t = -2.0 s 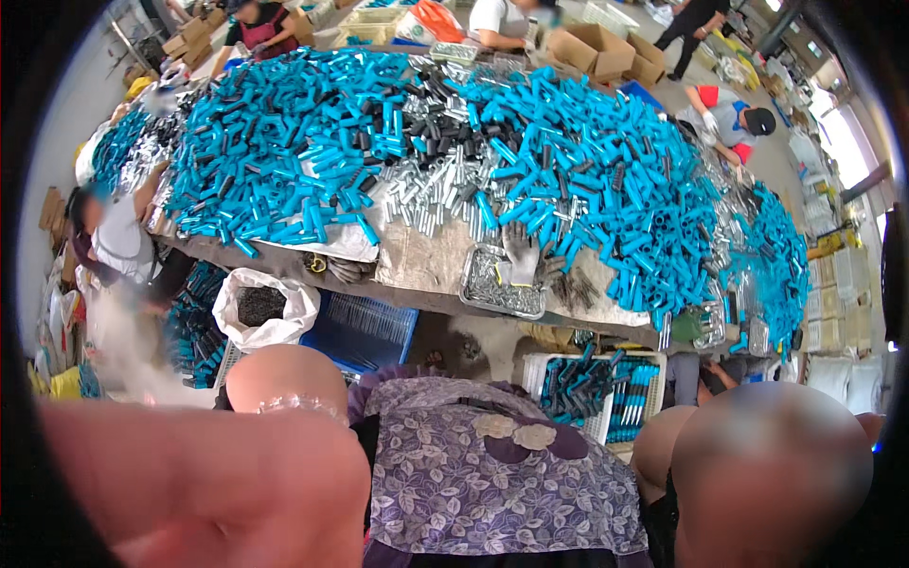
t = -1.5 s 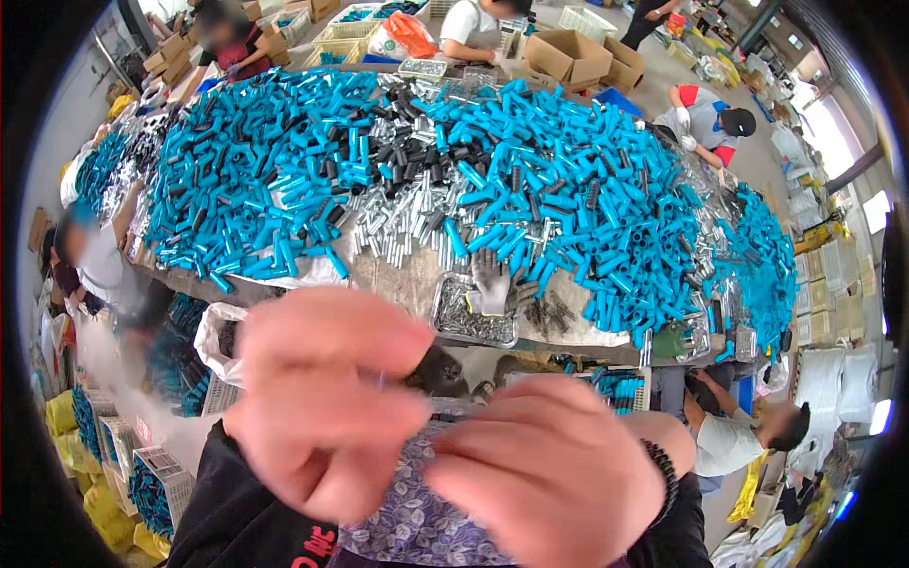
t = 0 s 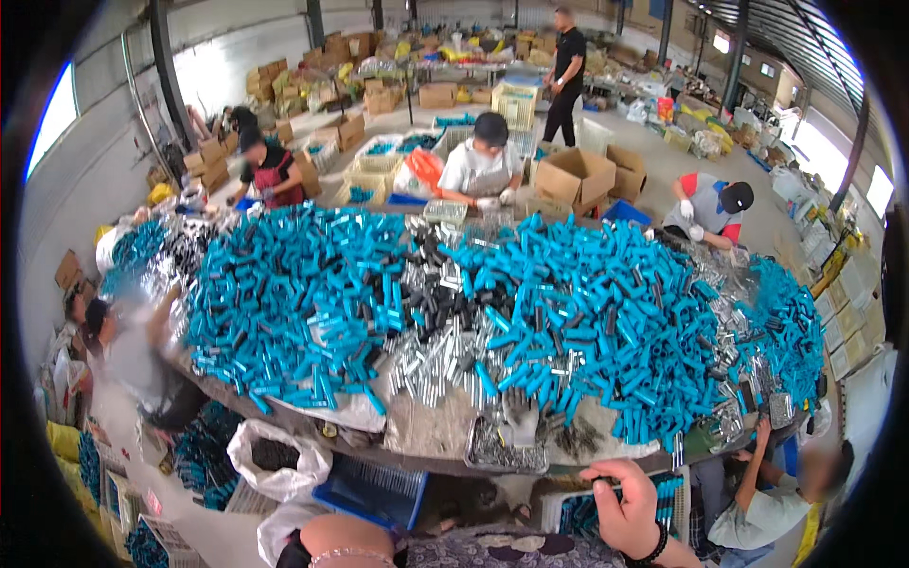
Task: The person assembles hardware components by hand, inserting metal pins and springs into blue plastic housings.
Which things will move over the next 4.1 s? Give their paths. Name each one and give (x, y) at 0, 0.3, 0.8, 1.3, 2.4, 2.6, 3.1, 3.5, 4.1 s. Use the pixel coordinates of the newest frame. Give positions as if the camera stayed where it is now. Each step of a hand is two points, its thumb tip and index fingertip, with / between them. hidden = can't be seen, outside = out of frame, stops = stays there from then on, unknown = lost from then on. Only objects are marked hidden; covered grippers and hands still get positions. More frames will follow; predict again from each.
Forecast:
left hand: (204, 530)/outside (244, 509)/outside unknown
right hand: (600, 484)/(597, 469) outside unknown

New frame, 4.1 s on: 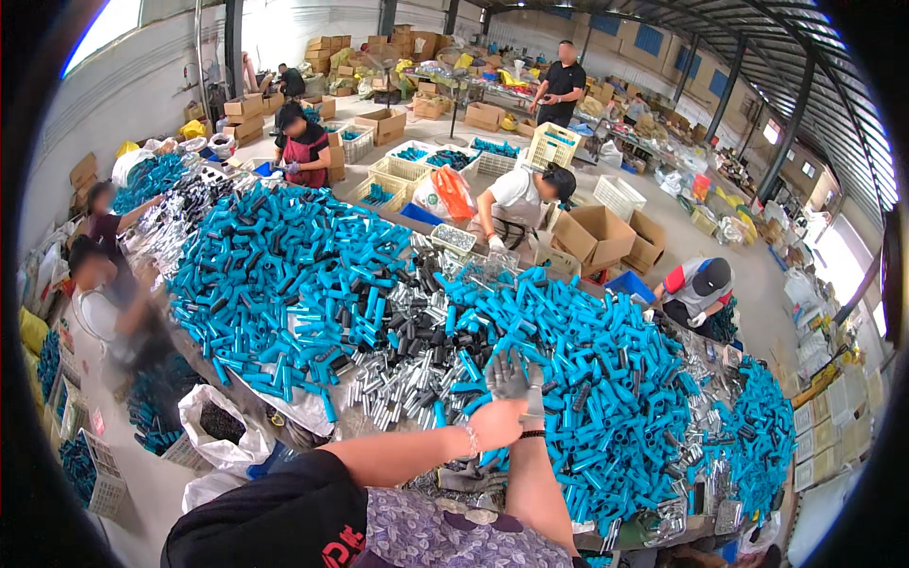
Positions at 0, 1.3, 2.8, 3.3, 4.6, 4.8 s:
left hand: (521, 424)/(517, 416) (488, 442)/(496, 440) (385, 490)/(382, 496) (495, 472)/(493, 461) (479, 416)/(483, 415) (468, 400)/(488, 398)
right hand: (537, 364)/(515, 354) (466, 444)/(476, 443) (434, 481)/(443, 477) (499, 473)/(496, 463) (446, 426)/(451, 422) (436, 422)/(441, 419)

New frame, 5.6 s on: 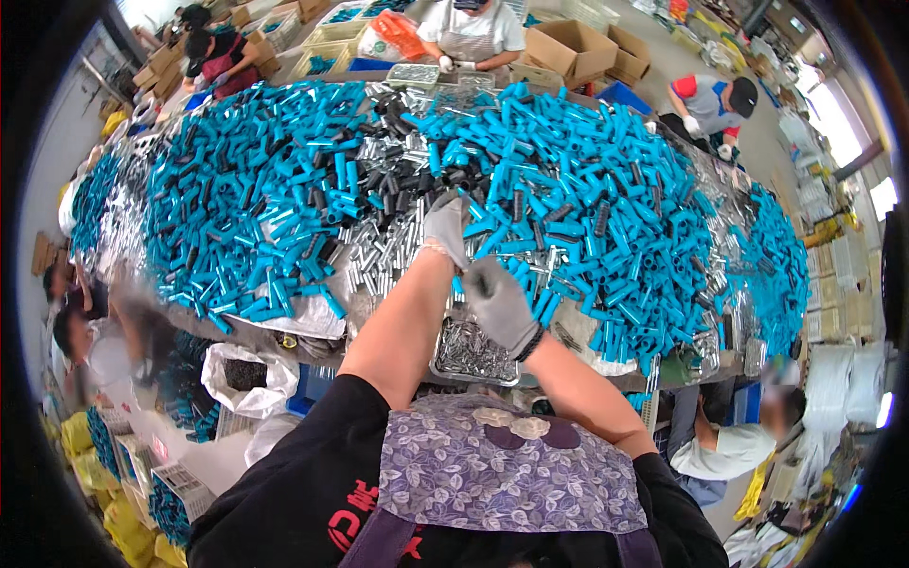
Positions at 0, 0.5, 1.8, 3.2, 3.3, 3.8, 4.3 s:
heap of blue plastic housings: (589, 206) (589, 206) (589, 206) (653, 169) (644, 176) (645, 175) (645, 168)
left hand: (453, 193)/(459, 183) (479, 253)/(485, 251) (518, 290)/(510, 271) (579, 223)/(588, 204) (568, 226)/(575, 201) (626, 211)/(637, 195) (627, 201)/(643, 196)
right hand: (468, 280)/(472, 272) (465, 284)/(464, 280) (573, 340)/(582, 333) (600, 242)/(608, 226) (573, 236)/(580, 219) (616, 231)/(633, 220) (586, 227)/(597, 214)

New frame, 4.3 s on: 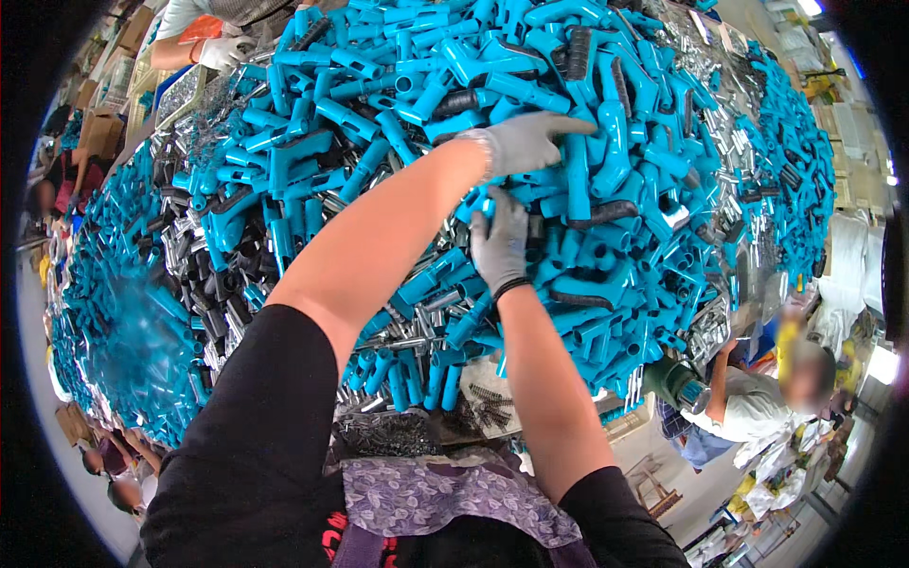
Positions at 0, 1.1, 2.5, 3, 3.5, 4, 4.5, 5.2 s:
heap of blue plastic housings: (533, 170) (536, 150) (558, 152) (550, 161) (547, 167) (534, 169) (505, 141) (507, 145)
left hand: (543, 152)/(576, 127) (509, 168)/(508, 164) (515, 164)/(513, 157) (527, 169)/(523, 163) (480, 193)/(486, 180) (323, 234)/(336, 215) (441, 72)/(444, 48) (500, 59)/(501, 54)
right hand: (475, 217)/(490, 187) (529, 215)/(534, 210) (514, 169)/(538, 153) (521, 177)/(542, 160) (475, 211)/(487, 181) (351, 274)/(375, 241) (493, 142)/(502, 140) unknown

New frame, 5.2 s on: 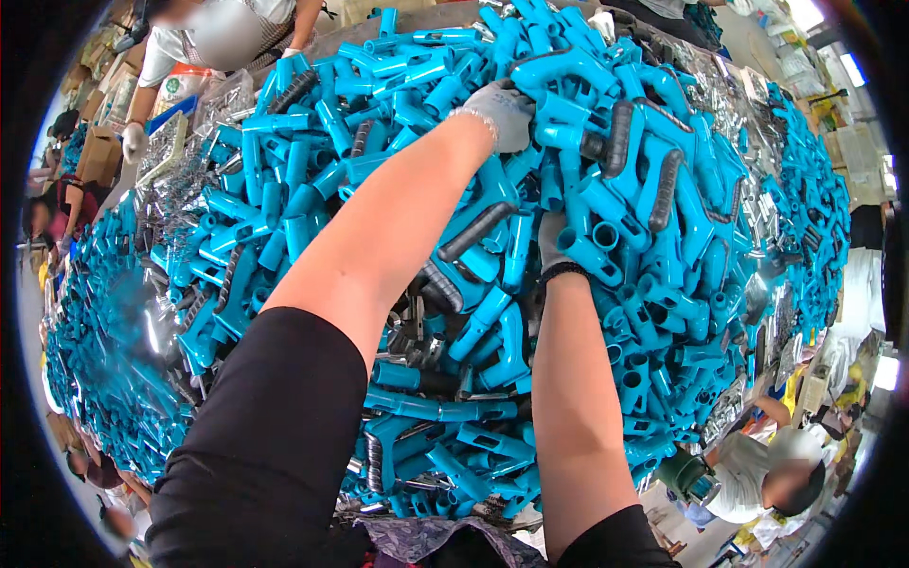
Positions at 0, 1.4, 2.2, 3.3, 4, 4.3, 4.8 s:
heap of blue plastic housings: (525, 234) (525, 256) (488, 303) (489, 282) (425, 368) (438, 376) (478, 341)
left hand: (523, 130)/(523, 122) (518, 141)/(514, 123) (427, 276)/(457, 237) (493, 434)/(495, 396) (286, 423)/(271, 390) (329, 504)/(285, 470) (319, 453)/(305, 421)

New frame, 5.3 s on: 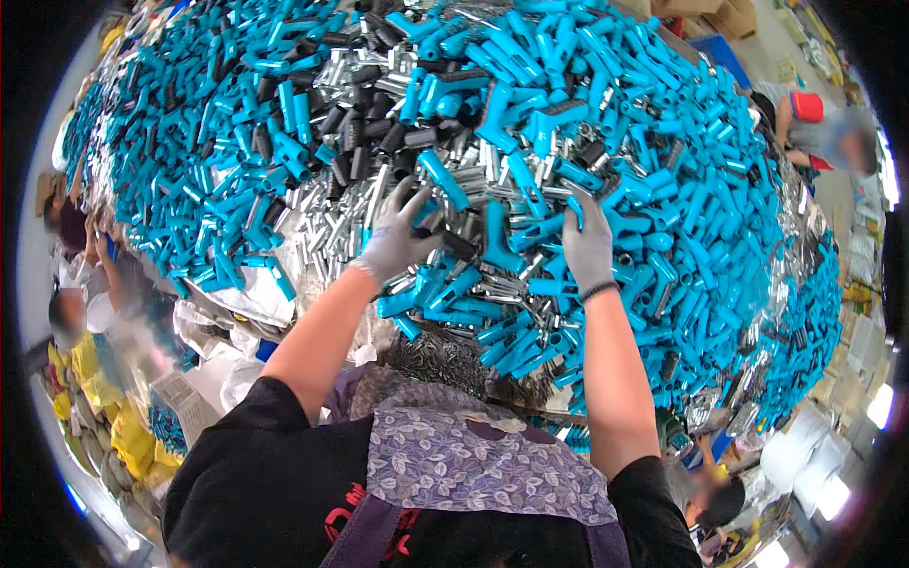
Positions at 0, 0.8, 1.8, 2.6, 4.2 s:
heap of blue plastic housings: (625, 199) (626, 221) (624, 231) (611, 228) (603, 189)
left hand: (435, 240)/(430, 194) (404, 415)/(416, 400) (552, 308)/(582, 288) (565, 208)/(572, 184) (433, 393)/(433, 384)
right hand: (577, 217)/(589, 196) (500, 429)/(497, 411) (570, 299)/(613, 309) (620, 302)/(628, 294) (559, 329)/(569, 318)

